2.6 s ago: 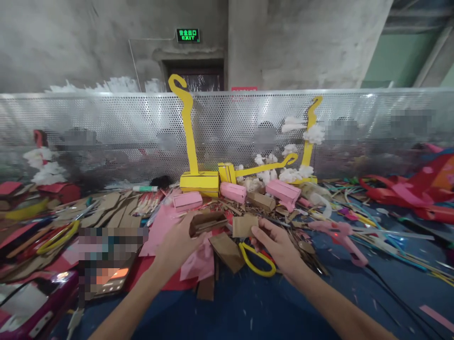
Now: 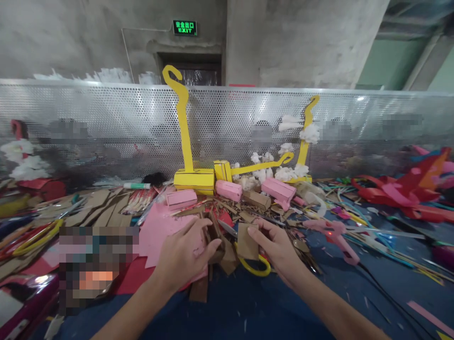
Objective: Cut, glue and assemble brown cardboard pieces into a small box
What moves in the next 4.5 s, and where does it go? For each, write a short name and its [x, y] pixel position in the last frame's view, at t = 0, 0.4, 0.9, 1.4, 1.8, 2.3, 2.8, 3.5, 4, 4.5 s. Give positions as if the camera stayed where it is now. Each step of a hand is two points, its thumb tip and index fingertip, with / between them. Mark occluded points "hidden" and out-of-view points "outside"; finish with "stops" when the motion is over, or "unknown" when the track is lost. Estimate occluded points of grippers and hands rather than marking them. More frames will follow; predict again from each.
open brown cardboard box: [214, 233] [222, 234] [226, 236] [244, 210] [242, 211] [226, 230] [231, 234] [222, 254] [233, 232] [226, 233]
small square cardboard piece: [247, 242] [227, 245] [207, 229] [208, 237] [206, 240] [174, 209] [172, 210] [202, 229] [204, 266] [170, 220]
flat rectangular cardboard piece: [228, 258] [228, 258] [228, 258] [228, 258] [226, 254] [186, 218] [178, 230] [171, 229] stops
left hand: [214, 239]/[212, 226] [223, 245]/[224, 222] [210, 226]/[212, 220] [212, 234]/[215, 231] [211, 238]/[205, 246] [171, 205]/[173, 205] [175, 208]/[176, 207] [203, 224]/[205, 226] [207, 262]/[207, 258] [169, 214]/[169, 225]
right hand: [248, 227]/[252, 237] [241, 235]/[238, 239] [234, 253]/[228, 241] [248, 226]/[249, 229] [247, 228]/[248, 230] [244, 237]/[250, 246] [239, 245]/[253, 251] [231, 276]/[230, 275] [237, 247]/[255, 247] [246, 245]/[238, 236]

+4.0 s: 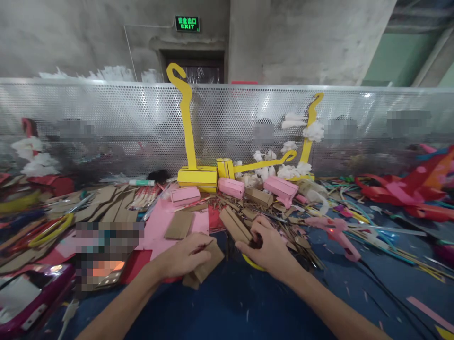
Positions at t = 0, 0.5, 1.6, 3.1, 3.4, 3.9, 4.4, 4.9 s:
open brown cardboard box: [236, 228] [228, 228] [224, 216] [217, 232] stops
small square cardboard piece: [209, 260] [175, 216] [185, 213] [222, 236] [214, 220] [203, 214] [195, 218] [199, 224]
scissors with yellow and red handles: [250, 253] [250, 253] hidden [253, 235] [254, 235] [252, 216] [247, 232] [243, 239]
left hand: [211, 256]/[211, 252] [174, 209]/[174, 221] [186, 208]/[188, 213] [218, 236]/[218, 227] [212, 221]/[205, 214] [208, 216]/[201, 209] [211, 218]/[210, 216] [216, 224]/[213, 244]
right hand: [240, 242]/[257, 243] [249, 240]/[241, 232] [234, 223]/[235, 227] [261, 239]/[254, 227] [266, 242]/[260, 235] [254, 233]/[252, 230] [241, 249]/[245, 227] [237, 250]/[244, 234]

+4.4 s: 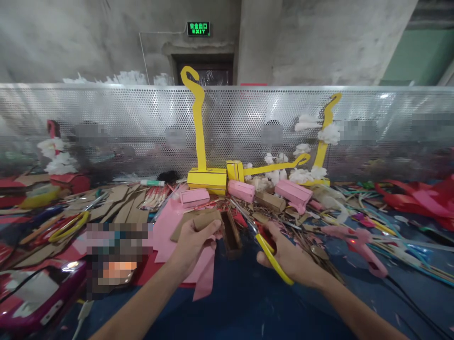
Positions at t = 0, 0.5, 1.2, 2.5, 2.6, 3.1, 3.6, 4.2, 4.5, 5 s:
small square cardboard piece: [208, 221] [212, 227] [212, 227] [213, 232] [213, 233] [212, 233] [212, 224] [213, 229] stops
scissors with yellow and red handles: [260, 238] [255, 245] [260, 242] [255, 248] [255, 248] [258, 250] [259, 242] [255, 245] [255, 245] [256, 249]
left hand: [224, 222]/[222, 220] [229, 228]/[226, 249] [231, 230]/[222, 247] [236, 240]/[232, 237] [235, 240]/[233, 237] [230, 241]/[232, 244] [225, 229]/[225, 224] [227, 232]/[230, 231] [229, 233]/[230, 237] [228, 231]/[226, 243]
right hand: [254, 256]/[257, 233] [250, 257]/[256, 240] [250, 256]/[264, 250] [248, 263]/[258, 251] [247, 264]/[260, 255] [249, 265]/[267, 262] [253, 257]/[262, 244] [250, 260]/[260, 249] [250, 260]/[260, 249] [248, 265]/[261, 259]

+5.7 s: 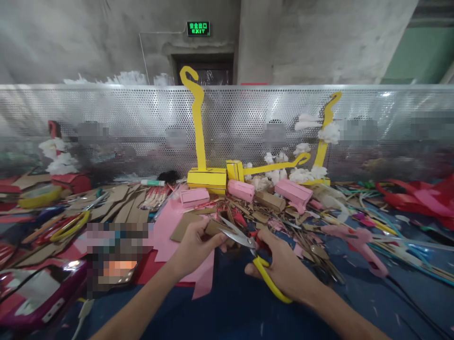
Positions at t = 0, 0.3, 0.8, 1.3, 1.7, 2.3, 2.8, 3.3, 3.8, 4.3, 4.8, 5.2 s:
open brown cardboard box: [233, 242] [233, 242] [233, 242] [233, 242] [233, 242] [233, 242] [239, 253] [251, 250] [245, 254] [239, 259] [237, 262] [237, 262]
small square cardboard piece: [216, 230] [217, 230] [220, 231] [214, 219] [227, 229] [226, 230] [226, 224] [227, 226] [229, 236] stops
scissors with yellow and red handles: [255, 250] [256, 252] [257, 251] [267, 234] [275, 236] stops
left hand: [229, 232]/[225, 245] [229, 234]/[227, 247] [228, 232]/[228, 244] [222, 220]/[219, 219] [229, 232]/[229, 234] [229, 233]/[229, 222] [232, 227]/[230, 229] [227, 226]/[226, 227] [230, 232]/[237, 226] [229, 229]/[230, 227] [230, 231]/[225, 236] [231, 232]/[229, 235]
right hand: [246, 265]/[260, 254] [244, 262]/[263, 259] [242, 261]/[269, 264] [271, 232]/[272, 232] [252, 255]/[234, 243] [249, 256]/[233, 240] [241, 268]/[235, 253] [252, 263]/[246, 237] [243, 265]/[238, 235] [246, 270]/[240, 233] [246, 272]/[240, 241] [245, 272]/[240, 241]

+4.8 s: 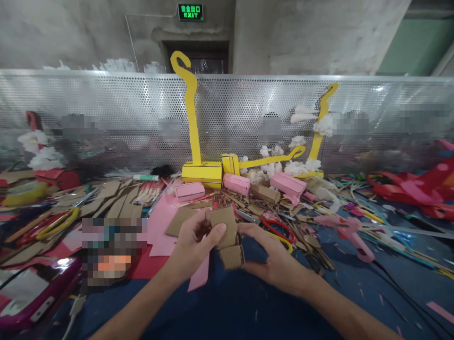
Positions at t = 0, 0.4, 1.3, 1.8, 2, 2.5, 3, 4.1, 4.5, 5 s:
open brown cardboard box: [231, 254] [231, 254] [209, 274] stops
small square cardboard piece: [223, 228] [224, 227] [229, 223] [225, 220] [215, 212] [203, 205] [207, 209] [204, 207] stops
scissors with yellow and red handles: [268, 226] [268, 226] [263, 228] [265, 229] [268, 215] [236, 244] [237, 247] [242, 244] [235, 248] [235, 248]
left hand: [224, 223]/[220, 229] [226, 224]/[224, 227] [230, 227]/[228, 230] [226, 223]/[220, 229] [219, 214]/[215, 223] [214, 210]/[211, 207] [220, 215]/[216, 211] [214, 211]/[212, 209] stops
right hand: [241, 263]/[235, 233] [240, 263]/[234, 233] [267, 236]/[264, 228] [279, 237]/[272, 227] [263, 220]/[265, 218] [233, 269]/[234, 255] [227, 275]/[237, 261] [239, 267]/[235, 253] [230, 272]/[238, 265] [230, 273]/[229, 265]

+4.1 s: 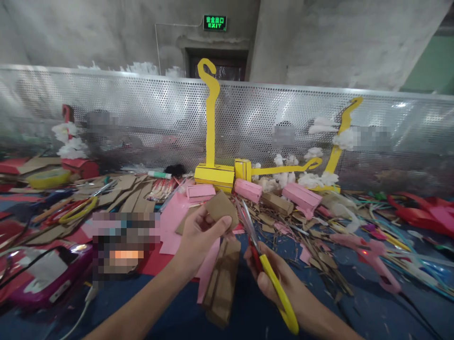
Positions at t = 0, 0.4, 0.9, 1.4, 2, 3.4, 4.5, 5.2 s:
small square cardboard piece: [222, 211] [221, 210] [221, 211] [220, 211] [219, 209] [218, 208] [228, 235] [224, 227]
scissors with yellow and red handles: [259, 253] [252, 256] [251, 257] [249, 257] [247, 256] [264, 250] [256, 254] [268, 244]
left hand: [232, 216]/[228, 213] [235, 217]/[229, 215] [234, 218]/[230, 212] [233, 217]/[230, 213] [231, 214]/[229, 215] [226, 211]/[226, 211] [234, 217]/[228, 231] [229, 213]/[229, 217]
right hand: [257, 277]/[249, 262] [248, 281]/[252, 275] [246, 282]/[242, 274] [245, 284]/[243, 279] [243, 279]/[241, 279] [256, 264]/[252, 253] [243, 274]/[254, 265] [252, 254]/[265, 256]

